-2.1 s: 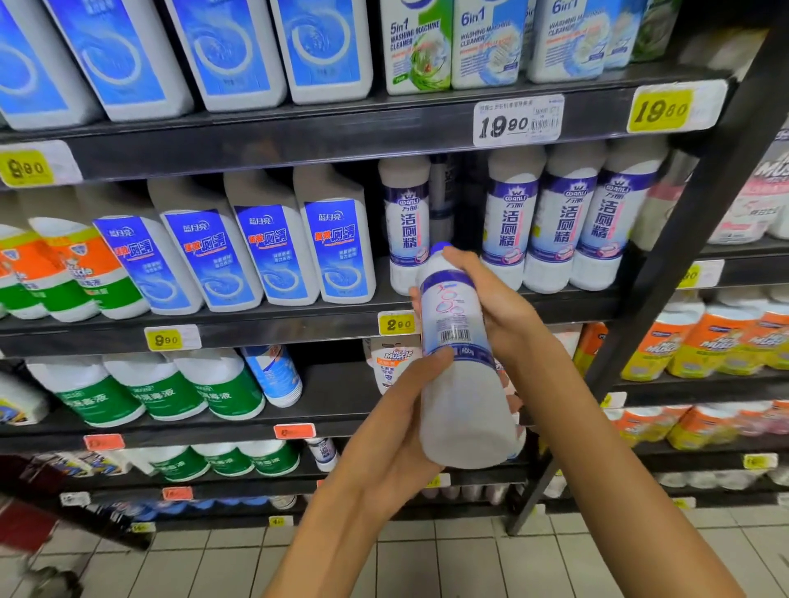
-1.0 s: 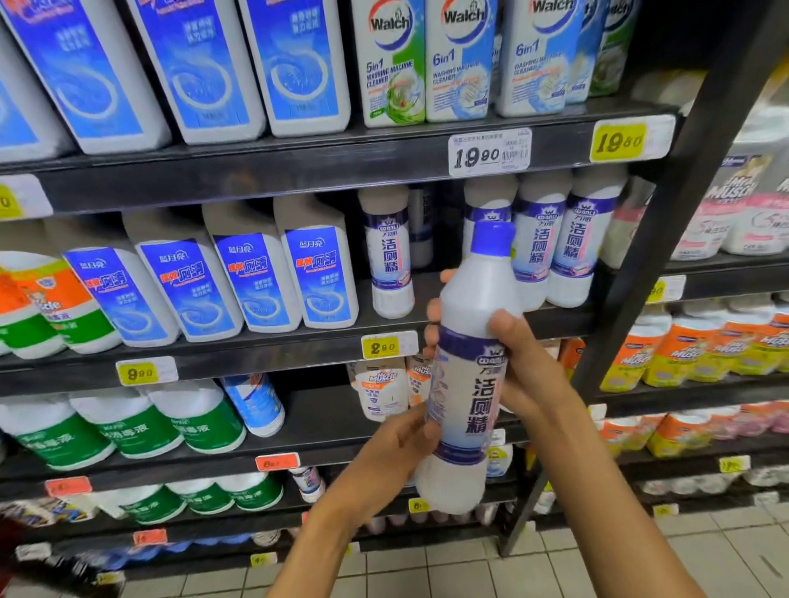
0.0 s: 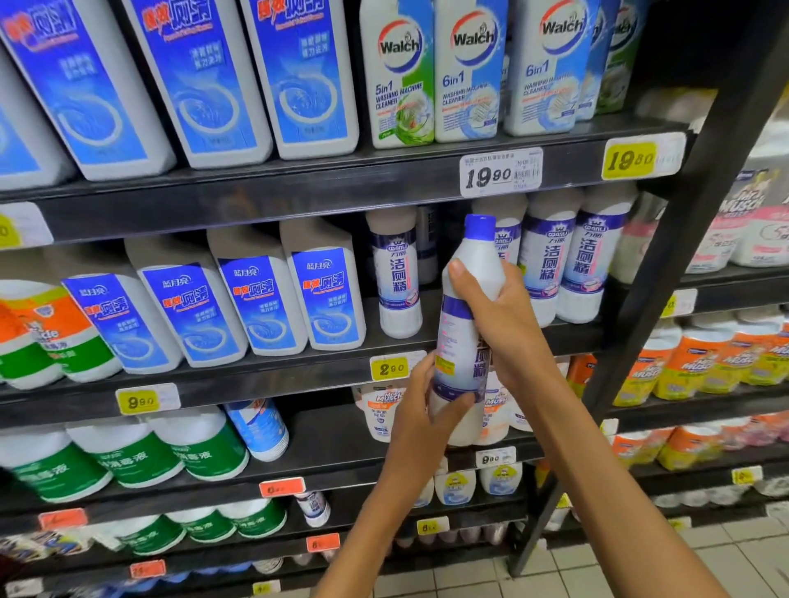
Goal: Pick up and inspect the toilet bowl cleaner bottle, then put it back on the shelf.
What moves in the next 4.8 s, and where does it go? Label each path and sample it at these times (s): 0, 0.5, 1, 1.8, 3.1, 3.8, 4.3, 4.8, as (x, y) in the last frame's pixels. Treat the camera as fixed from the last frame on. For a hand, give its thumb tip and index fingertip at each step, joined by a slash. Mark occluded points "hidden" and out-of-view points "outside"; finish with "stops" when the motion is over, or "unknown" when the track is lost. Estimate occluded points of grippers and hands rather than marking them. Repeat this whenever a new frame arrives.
white toilet cleaner bottle with blue cap: (466, 330) (451, 287) (449, 274) (444, 264) stops
white toilet cleaner bottle with blue cap: (396, 271) (396, 271) (396, 271) (396, 271) (398, 350) (346, 392) (368, 406) (407, 403)
left hand: (471, 391)/(449, 347) (457, 333)/(434, 302) (462, 344)/(418, 300) (457, 326)/(409, 291) (403, 385)/(396, 356) (336, 410)/(369, 416) (336, 426)/(410, 446) (390, 423)/(452, 435)
right hand: (455, 261)/(472, 255) (433, 247)/(457, 226) (429, 234)/(467, 202) (431, 263)/(463, 226) (375, 290)/(375, 272) (321, 306)/(316, 301) (352, 290)/(329, 310) (408, 279)/(378, 302)

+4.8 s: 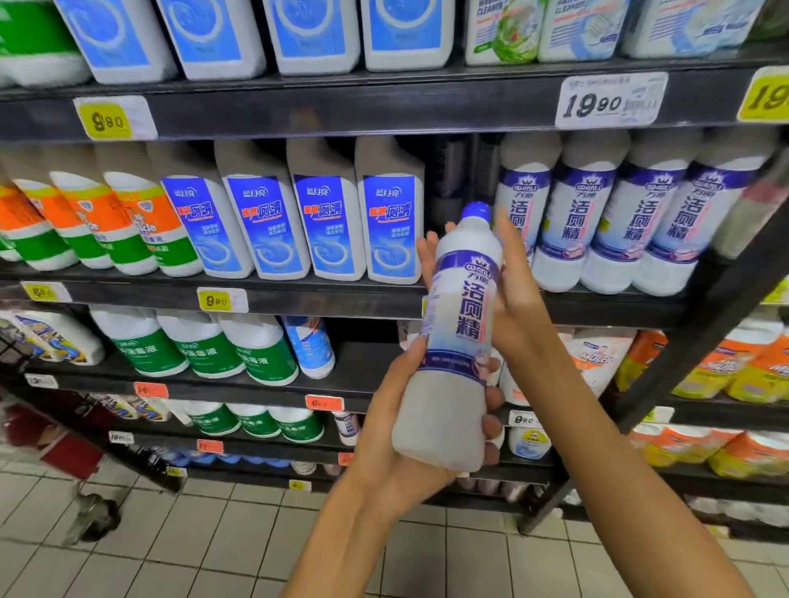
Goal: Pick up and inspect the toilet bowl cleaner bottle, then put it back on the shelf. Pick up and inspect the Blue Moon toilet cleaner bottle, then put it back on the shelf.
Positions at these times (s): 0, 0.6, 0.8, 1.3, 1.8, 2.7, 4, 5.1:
white toilet cleaner bottle with blue cap: (457, 333) (453, 322) (432, 307) (399, 291) (400, 278) (416, 278) (452, 212) (455, 206)
left hand: (441, 341)/(498, 368) (446, 357)/(487, 353) (440, 356)/(461, 344) (434, 345)/(415, 302) (418, 360)/(432, 324) (419, 315)/(438, 314) (459, 277)/(433, 241) (459, 284)/(437, 242)
right hand: (480, 210)/(442, 233) (460, 220)/(436, 242) (453, 196)/(432, 211) (359, 317)/(371, 233) (392, 209)/(394, 203) (437, 210)/(436, 204) (460, 187)/(477, 169) (460, 208)/(491, 181)

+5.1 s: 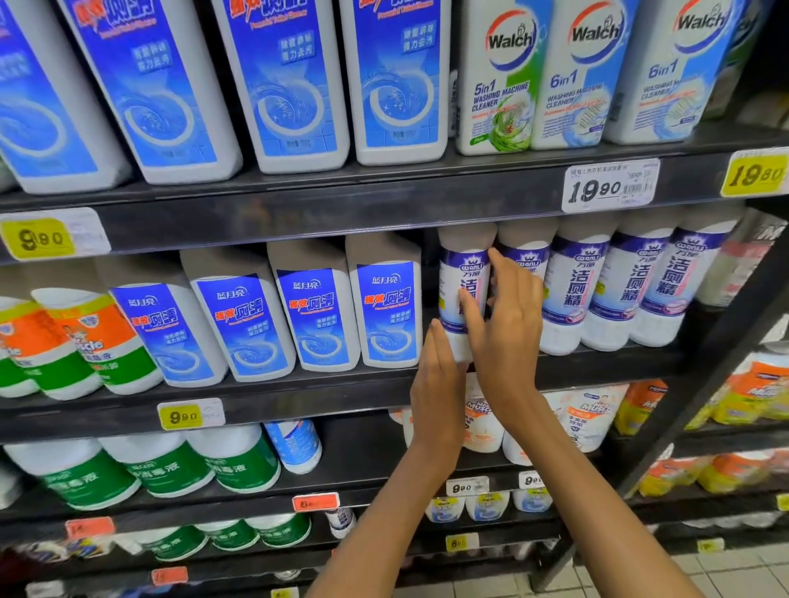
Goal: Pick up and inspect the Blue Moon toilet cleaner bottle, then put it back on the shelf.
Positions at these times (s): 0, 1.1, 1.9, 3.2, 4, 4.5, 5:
white toilet cleaner bottle with blue cap: (464, 290) (421, 300) stops
Blue Moon cleaner bottle with yellow cap: (386, 301) (389, 328) (387, 431) (359, 444) (382, 447) (364, 425) (385, 410)
left hand: (466, 361)/(435, 318) (381, 390)/(365, 363) (366, 494)/(379, 514) (313, 454)/(383, 441) (327, 482)/(379, 477) (379, 514)/(386, 448) (378, 503)/(370, 418)
right hand: (465, 289)/(492, 259) (384, 277)/(405, 261) (419, 304)/(380, 309) (354, 292)/(382, 331) (387, 304)/(354, 336) (344, 364)/(354, 308) (381, 453)/(360, 352)

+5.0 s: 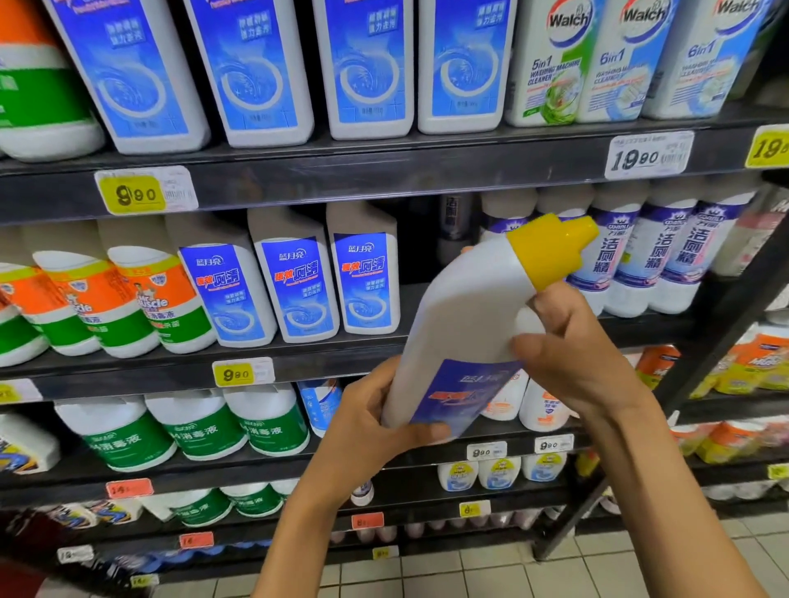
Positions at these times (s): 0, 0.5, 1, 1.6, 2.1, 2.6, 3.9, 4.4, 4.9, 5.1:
Blue Moon cleaner bottle with yellow cap: (466, 339) (472, 344) (469, 334) (464, 333) (469, 339) (474, 340) (468, 361) (468, 355) (489, 354) (489, 343)
left hand: (451, 425)/(435, 359) (451, 421)/(427, 360) (480, 411)/(458, 359) (407, 356)/(457, 355) (416, 345)/(459, 344) (432, 356)/(488, 368) (489, 418)/(477, 388) (450, 422)/(433, 360) (469, 406)/(472, 392) (474, 396)/(464, 347)
right hand: (487, 355)/(454, 283) (505, 277)/(442, 257) (470, 234)/(450, 232) (480, 234)/(462, 232) (471, 216)/(463, 231) (461, 208)/(462, 242) (461, 254)/(451, 261) (458, 421)/(444, 313) (538, 248)/(460, 233) (500, 243)/(469, 224)

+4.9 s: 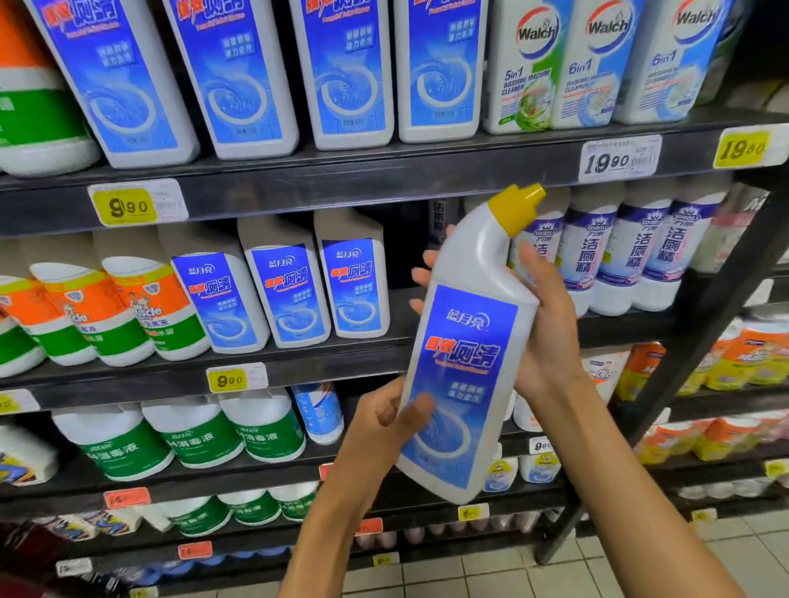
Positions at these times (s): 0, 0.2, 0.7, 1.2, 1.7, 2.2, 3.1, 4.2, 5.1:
Blue Moon cleaner bottle with yellow cap: (466, 351) (466, 341) (456, 357) (468, 372) (461, 364) (477, 358) (432, 274) (425, 269) (412, 257)
left hand: (448, 401)/(455, 389) (452, 392)/(445, 346) (462, 464)/(477, 398) (436, 386)/(470, 382) (466, 409)/(486, 387) (494, 406)/(478, 378) (434, 309)/(422, 294) (420, 328)/(397, 309) (384, 327)/(358, 303)
right hand: (505, 249)/(437, 237) (471, 245)/(445, 228) (453, 247)/(425, 243) (487, 216)/(432, 247) (456, 228)/(431, 262) (446, 247)/(463, 283) (414, 209)/(423, 232) (425, 267)/(438, 227) (414, 255)/(424, 213)

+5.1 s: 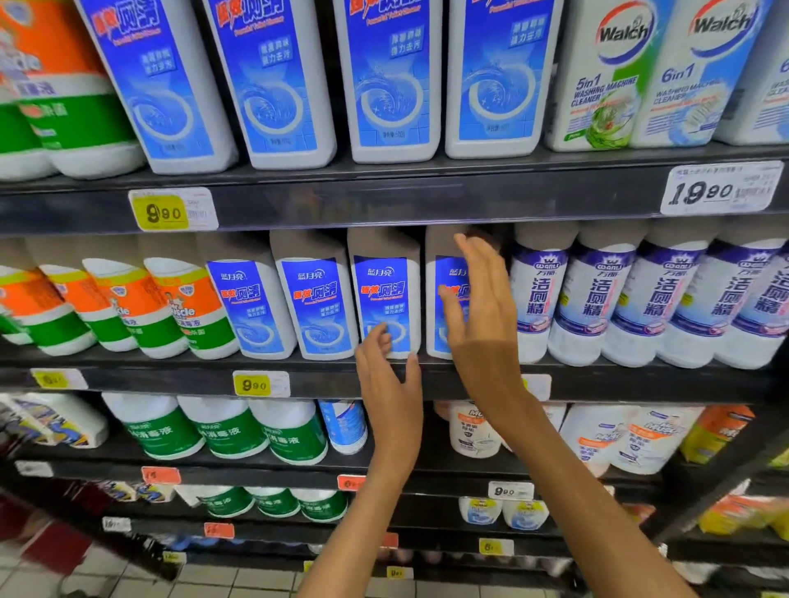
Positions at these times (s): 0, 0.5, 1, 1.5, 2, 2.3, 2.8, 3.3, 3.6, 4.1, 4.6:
Blue Moon cleaner bottle with yellow cap: (386, 296) (380, 293) (381, 301) (371, 333) (381, 411) (357, 397) (354, 405) (357, 417) (364, 429) (349, 414) (325, 382)
left hand: (412, 352)/(386, 323) (387, 366)/(362, 329) (382, 370)/(363, 328) (347, 364)/(358, 363) (342, 435)/(374, 444) (322, 440)/(377, 426) (307, 400)/(358, 426) (303, 409)/(377, 430) (298, 401)/(378, 398) (276, 412)/(347, 406) (315, 480)/(339, 415)
right hand: (450, 282)/(466, 236) (364, 252)/(388, 259) (351, 260)/(390, 260) (370, 268)/(390, 253) (388, 306)/(363, 305) (367, 295)/(370, 300) (361, 282)/(367, 283) (353, 267)/(368, 303) (367, 312)/(362, 331) (360, 297)/(363, 310) (279, 364)/(292, 309)

